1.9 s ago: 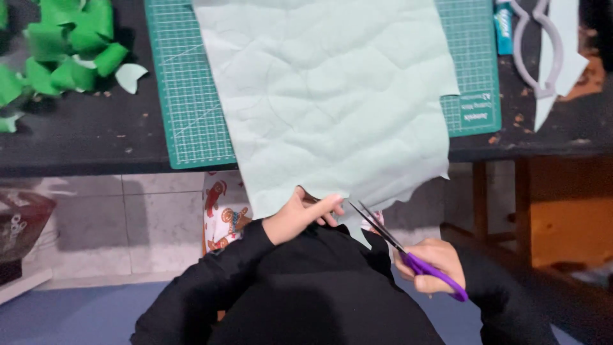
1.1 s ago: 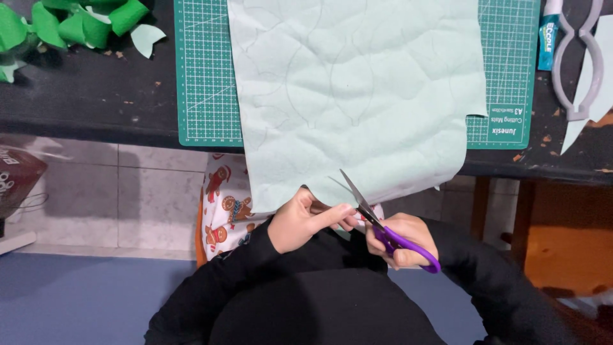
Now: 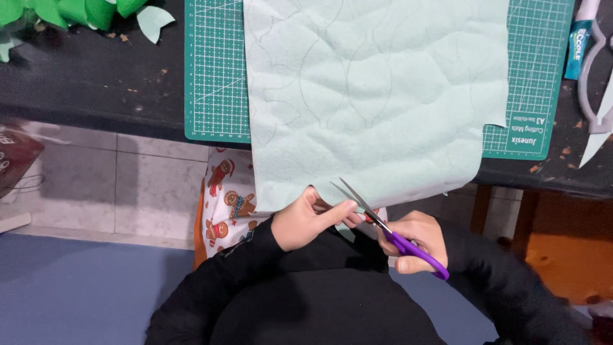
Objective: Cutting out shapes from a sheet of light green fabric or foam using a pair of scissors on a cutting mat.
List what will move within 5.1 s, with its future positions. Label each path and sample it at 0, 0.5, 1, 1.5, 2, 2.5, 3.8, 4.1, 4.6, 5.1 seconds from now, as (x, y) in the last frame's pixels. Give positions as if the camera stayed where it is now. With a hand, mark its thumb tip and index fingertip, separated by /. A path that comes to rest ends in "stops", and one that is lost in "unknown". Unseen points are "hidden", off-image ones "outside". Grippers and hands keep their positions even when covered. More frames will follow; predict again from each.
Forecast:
purple-handled scissors: (386, 228) (384, 227) (381, 229) (379, 228) (378, 226) (382, 226) (389, 221) (389, 221) (391, 218) (387, 213)
light green fabric sheet: (369, 91) (371, 91) (374, 94) (372, 93) (375, 99) (375, 101) (379, 103) (378, 102) (381, 103) (373, 102)
left hand: (351, 206)/(359, 210) (351, 205)/(361, 208) (355, 209)/(358, 215) (354, 210)/(357, 218) (352, 207)/(361, 214) (351, 209)/(357, 202) (349, 209)/(346, 184) (345, 206)/(345, 191) (348, 210)/(352, 206) (339, 209)/(349, 200)
right hand: (396, 268)/(402, 255) (391, 267)/(402, 253) (385, 270)/(384, 253) (380, 267)/(387, 256) (385, 264)/(389, 252) (390, 266)/(403, 253) (398, 261)/(418, 246) (398, 261)/(419, 244) (398, 256)/(426, 245) (396, 253)/(427, 235)

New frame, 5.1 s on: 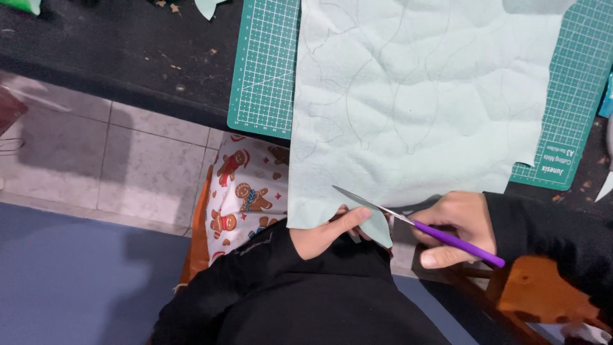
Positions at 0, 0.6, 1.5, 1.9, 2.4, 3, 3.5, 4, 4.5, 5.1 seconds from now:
purple-handled scissors: (412, 222) (413, 217) (416, 213) (482, 241) (450, 222) (442, 232) (420, 270) (451, 248) (482, 235) (427, 228)
light green fabric sheet: (420, 108) (422, 106) (425, 103) (431, 108) (448, 117) (466, 122) (475, 125) (453, 116) (450, 106) (454, 118)
left hand: (367, 212)/(374, 203) (365, 213)/(367, 203) (365, 211)/(372, 212) (378, 214)/(377, 205) (374, 234)/(380, 211) (385, 210)/(393, 189) (404, 205)/(409, 193) (391, 209)/(398, 203) (412, 197)/(418, 187) (419, 211)/(417, 193)
right hand: (421, 264)/(449, 249) (421, 257)/(446, 245) (426, 257)/(451, 242) (491, 290)/(504, 269) (406, 228)/(408, 226) (402, 230)/(413, 221) (407, 295)/(401, 282) (436, 282)/(415, 226) (451, 245)/(440, 229) (412, 262)/(381, 236)

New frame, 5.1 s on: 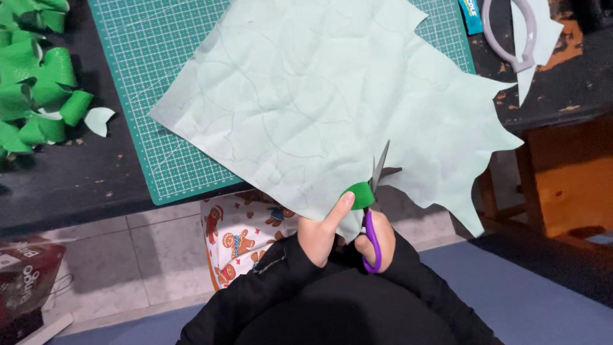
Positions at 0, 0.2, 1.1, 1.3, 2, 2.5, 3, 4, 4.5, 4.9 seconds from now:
light green fabric sheet: (333, 103) (332, 104) (343, 108) (342, 108) (340, 110) (335, 110) (332, 112) (328, 118) stops
left hand: (347, 197)/(346, 179) (345, 195)/(342, 184) (358, 205)/(352, 189) (358, 205)/(354, 190) (356, 206)/(353, 190) (349, 206)/(343, 190) (343, 208)/(340, 192) (334, 217)/(331, 195) (332, 217)/(333, 200) (331, 221)/(331, 199)
right hand: (358, 247)/(341, 231) (355, 240)/(334, 215) (363, 238)/(350, 211) (365, 236)/(351, 208) (366, 229)/(352, 203) (361, 235)/(346, 224) (362, 238)/(345, 221) (364, 244)/(352, 239) (369, 244)/(365, 246) (371, 245)/(361, 242)

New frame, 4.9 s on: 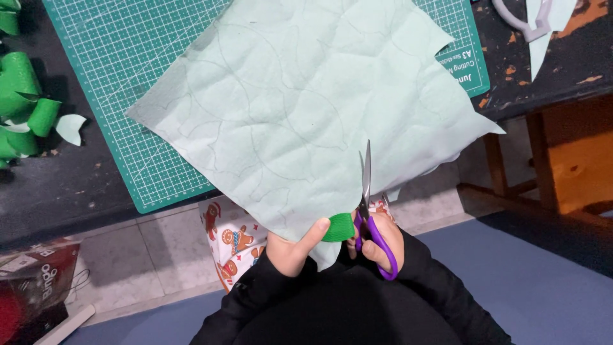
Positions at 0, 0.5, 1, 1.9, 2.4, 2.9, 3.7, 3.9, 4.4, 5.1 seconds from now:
purple-handled scissors: (366, 212) (371, 213) (372, 211) (368, 213) (367, 214) (368, 213) (350, 221) (344, 219) (333, 212) (329, 210)
light green fabric sheet: (314, 112) (315, 112) (318, 112) (317, 113) (317, 113) (318, 112) (328, 102) (324, 98) (314, 96) (310, 105)
left hand: (323, 223)/(322, 199) (321, 225)/(319, 198) (322, 229)/(320, 202) (321, 230)/(319, 202) (324, 232)/(322, 204) (325, 232)/(321, 202) (257, 230)/(254, 199) (264, 237)/(252, 199) (288, 214)/(298, 199) (295, 200)/(309, 198)
right hand: (365, 250)/(356, 241) (371, 248)/(368, 243) (379, 249)/(373, 241) (363, 251)/(364, 246) (351, 241)/(351, 244) (352, 238)/(353, 242) (346, 258)/(361, 250) (336, 257)/(351, 247) (320, 247)/(339, 235) (330, 254)/(339, 235)

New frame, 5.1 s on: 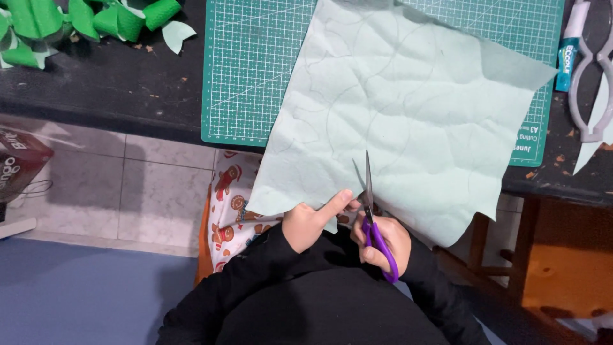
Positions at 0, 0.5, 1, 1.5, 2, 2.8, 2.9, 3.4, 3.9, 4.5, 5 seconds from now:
purple-handled scissors: (370, 217) (370, 221) (375, 229) (391, 253) (451, 280) (383, 212) (372, 211) (361, 204) (366, 212) (373, 210) (365, 205)
light green fabric sheet: (397, 120) (398, 125) (420, 144) (415, 141) (405, 131) (393, 133) (390, 135) (381, 131) (374, 135) stops
left hand: (345, 195)/(354, 200) (346, 197)/(352, 195) (352, 193)/(355, 196) (324, 186)/(328, 174) (299, 179)/(313, 174) (322, 181)/(330, 182) (321, 184)/(329, 186) (314, 182)/(323, 185) (316, 187)/(324, 189) (318, 187)/(324, 187) (320, 187)/(326, 185)
right hand: (363, 255)/(365, 244) (362, 253)/(367, 248) (378, 262)/(366, 258) (404, 287)/(392, 286) (468, 312)/(471, 302) (396, 241)/(403, 245) (383, 242)/(389, 244) (376, 225)/(381, 236) (383, 243)/(389, 241) (378, 247)/(402, 234) (374, 243)/(388, 230)

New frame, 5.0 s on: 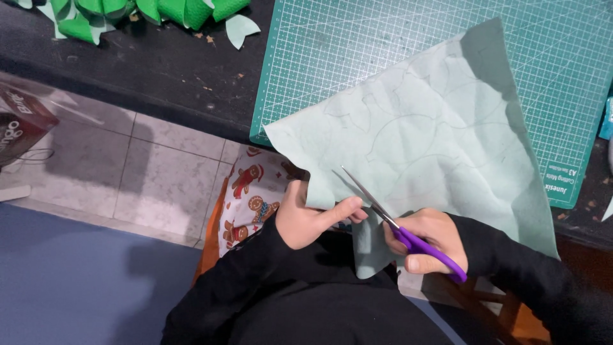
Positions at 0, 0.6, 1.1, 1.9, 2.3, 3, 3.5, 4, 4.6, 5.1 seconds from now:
purple-handled scissors: (395, 225) (394, 225) (390, 226) (388, 231) (387, 230) (390, 226) (392, 222) (398, 220) (395, 215) (398, 202)
light green fabric sheet: (420, 158) (421, 158) (421, 158) (427, 161) (427, 162) (424, 159) (424, 159) (423, 158) (435, 155) (477, 152)
left hand: (357, 201)/(360, 200) (359, 203)/(363, 203) (359, 202)/(362, 199) (361, 205)/(363, 206) (352, 198)/(345, 184) (349, 198)/(338, 175) (351, 202)/(345, 194) (351, 203)/(347, 189) (338, 219)/(328, 159) (406, 161)/(399, 100)
right hand: (406, 265)/(412, 253) (409, 268)/(409, 253) (403, 271)/(405, 257) (398, 272)/(399, 265) (393, 271)/(398, 262) (394, 269)/(407, 255) (402, 268)/(410, 250) (404, 264)/(424, 247) (394, 262)/(415, 243) (368, 262)/(365, 229)

